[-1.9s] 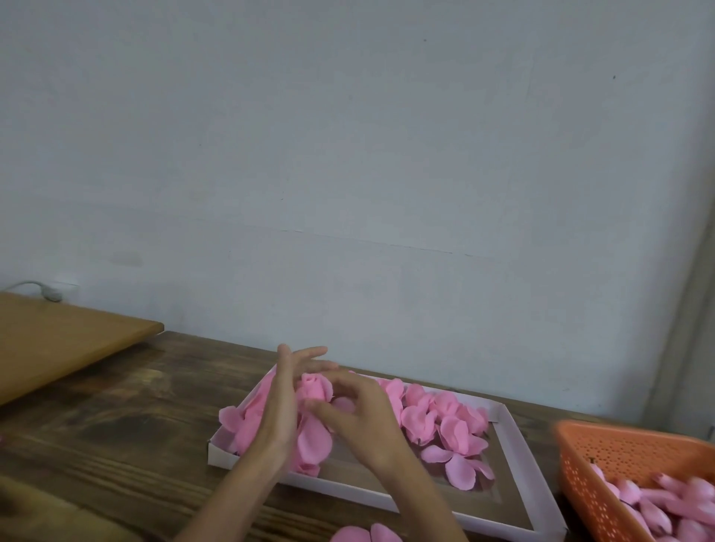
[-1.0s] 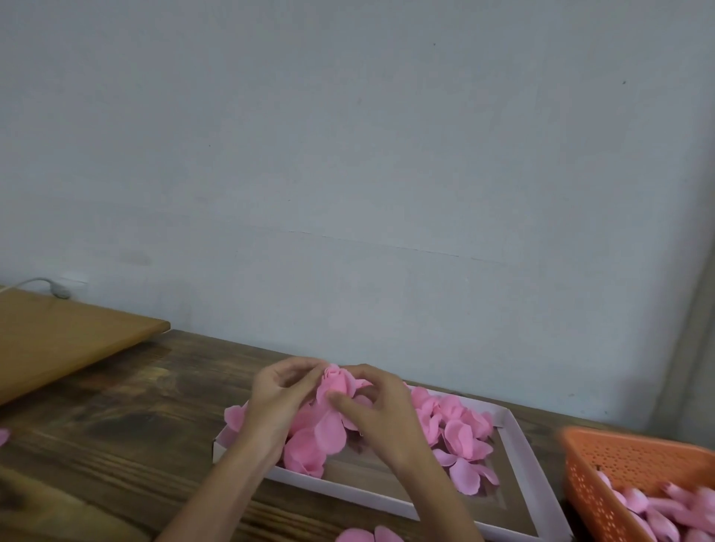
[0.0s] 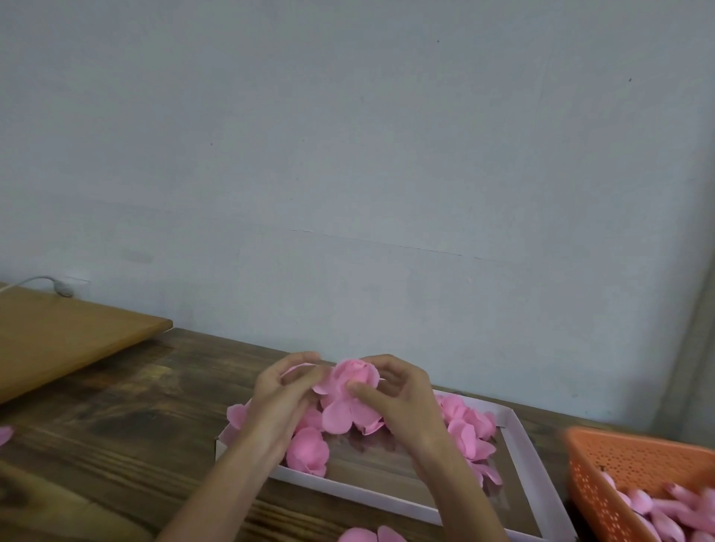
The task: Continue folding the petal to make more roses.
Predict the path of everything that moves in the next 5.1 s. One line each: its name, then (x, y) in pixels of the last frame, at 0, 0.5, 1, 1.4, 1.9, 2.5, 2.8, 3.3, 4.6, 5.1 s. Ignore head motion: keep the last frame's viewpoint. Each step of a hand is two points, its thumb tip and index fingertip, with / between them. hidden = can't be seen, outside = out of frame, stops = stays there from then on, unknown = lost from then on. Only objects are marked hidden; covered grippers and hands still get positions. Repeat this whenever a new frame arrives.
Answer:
pink folded fabric rose: (351, 389) (332, 394) (319, 400) (298, 402) (294, 401) (294, 393) (293, 388) (293, 387) (285, 389) (278, 390)
left hand: (326, 375)/(321, 361) (295, 348)/(315, 363) (303, 349)/(341, 363) (278, 366)/(299, 379) (271, 384)/(288, 375) (251, 349)/(296, 369) (254, 348)/(303, 371) (277, 348)/(308, 376) (269, 347)/(289, 374) (261, 351)/(289, 370)
right hand: (350, 385)/(352, 371) (328, 392)/(331, 376) (322, 406)/(336, 383) (343, 414)/(321, 409) (305, 443)/(323, 379) (300, 420)/(336, 385) (286, 421)/(323, 379) (303, 407)/(314, 377) (282, 402)/(301, 399) (290, 419)/(290, 413)

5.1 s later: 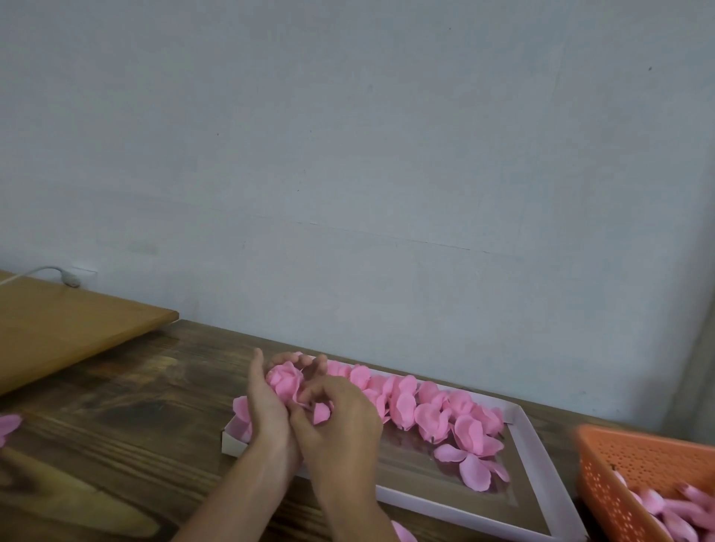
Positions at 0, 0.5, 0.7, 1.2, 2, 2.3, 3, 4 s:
pink folded fabric rose: (285, 382) (283, 380) (287, 379) (291, 378) (282, 381) (280, 377) (304, 388) (309, 376)
left hand: (267, 343)/(296, 363) (261, 344)/(293, 371) (270, 339)/(300, 367) (280, 336)/(306, 364) (278, 342)/(294, 370) (269, 334)/(293, 372) (294, 336)/(318, 360) (343, 370)/(325, 351)
right hand: (297, 412)/(297, 406) (293, 407)/(286, 391) (293, 394)/(289, 385) (303, 385)/(300, 371) (277, 402)/(273, 398) (287, 393)/(286, 378) (293, 406)/(305, 376) (347, 384)/(310, 364)

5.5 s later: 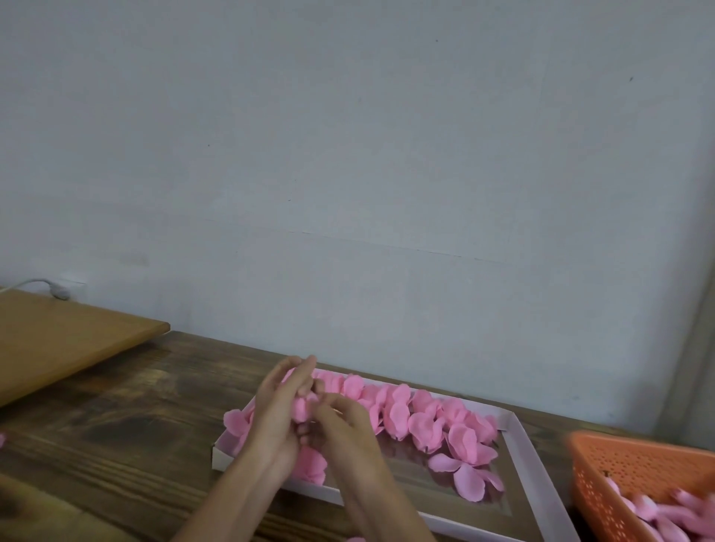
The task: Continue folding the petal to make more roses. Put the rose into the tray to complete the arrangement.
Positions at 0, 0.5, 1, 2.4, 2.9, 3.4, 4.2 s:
pink folded fabric rose: (301, 407) (298, 410) (297, 413) (332, 431) (337, 437) (331, 428) (331, 428)
left hand: (319, 359)/(306, 371) (316, 360)/(306, 381) (307, 354)/(298, 365) (329, 413)/(338, 418) (319, 429)/(328, 455) unknown
right hand: (308, 401)/(297, 411) (296, 398)/(288, 421) (308, 396)/(311, 418) (343, 441)/(344, 442) (433, 345)/(414, 332) unknown

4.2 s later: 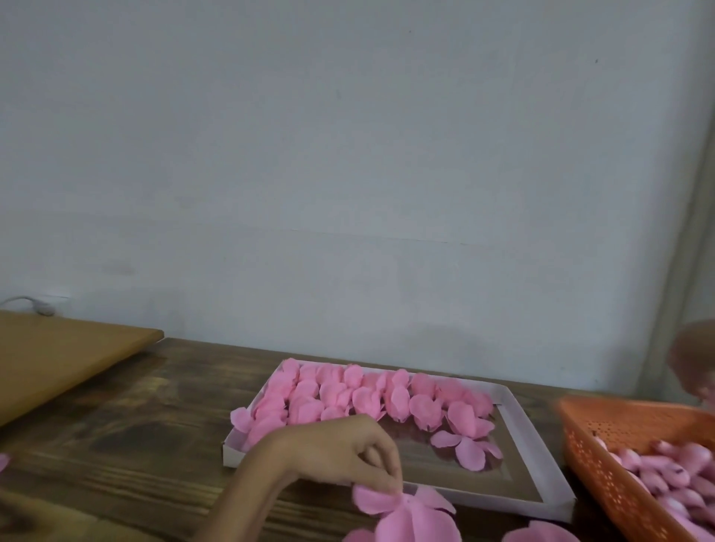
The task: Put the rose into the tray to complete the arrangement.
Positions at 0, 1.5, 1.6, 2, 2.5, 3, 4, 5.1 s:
pink lobed fabric petal piece: hidden hidden hidden (369, 412) (364, 399) (362, 402) (368, 389) (380, 411)
pink rolled rosebud core: hidden hidden hidden (444, 318) (399, 336) (391, 352) (394, 362) (380, 387)

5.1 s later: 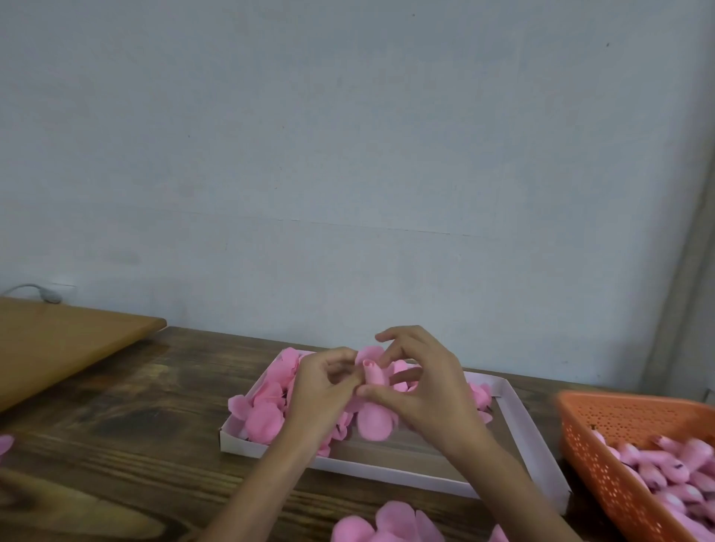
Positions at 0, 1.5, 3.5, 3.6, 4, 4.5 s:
pink lobed fabric petal piece: (374, 400) (376, 384) (359, 400) (357, 403) (351, 404) (336, 403)
pink rolled rosebud core: (374, 377) (388, 357) (362, 377) (358, 383) (347, 380) (328, 387)
left hand: (376, 362)/(379, 359) (367, 364)/(356, 342) (346, 368)/(361, 345) unknown
right hand: (359, 384)/(377, 370) (378, 375)/(393, 355) (341, 403)/(370, 358) (339, 409)/(369, 375) (354, 402)/(361, 393) (337, 433)/(339, 421)

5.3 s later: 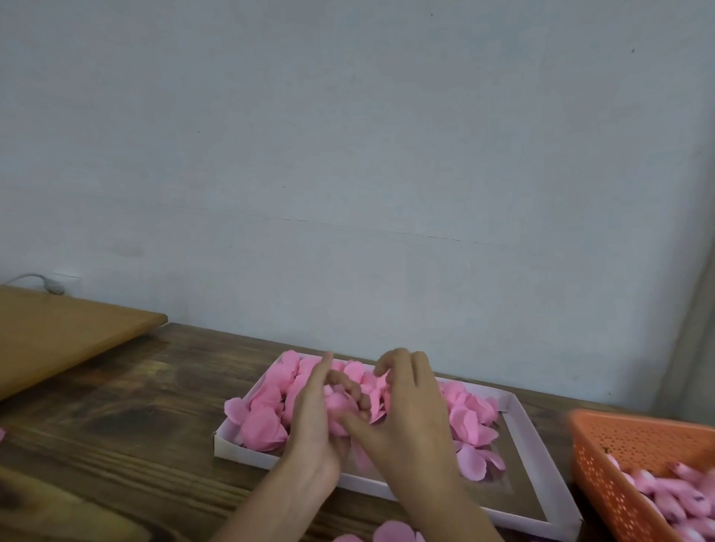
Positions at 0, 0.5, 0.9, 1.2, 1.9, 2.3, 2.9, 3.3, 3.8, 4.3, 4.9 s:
pink lobed fabric petal piece: (341, 411) (341, 403) (354, 391) (348, 385) (348, 391) (342, 388) (344, 382) (356, 396) (357, 398) (341, 386) (345, 400)
pink rolled rosebud core: (332, 400) (330, 392) (336, 379) hidden hidden hidden (343, 376) (352, 389) (353, 390) (340, 383) hidden
left hand: (341, 353)/(352, 386) (337, 350)/(353, 378) (365, 398)/(374, 351) (353, 373)/(355, 345) (365, 365)/(369, 348) (353, 347)/(366, 339) (381, 421)/(378, 357) (398, 431)/(389, 372) (399, 427)/(390, 379) (393, 402)/(372, 377) (370, 351)/(354, 376)
right hand: (331, 420)/(368, 379) (338, 413)/(370, 426) (349, 397)/(376, 405) (349, 391)/(366, 401) (356, 380)/(362, 372) (343, 413)/(339, 393) (364, 435)/(362, 410) (372, 415)/(359, 381) (371, 413)/(357, 381) (370, 389)/(367, 357) (339, 407)/(336, 396)

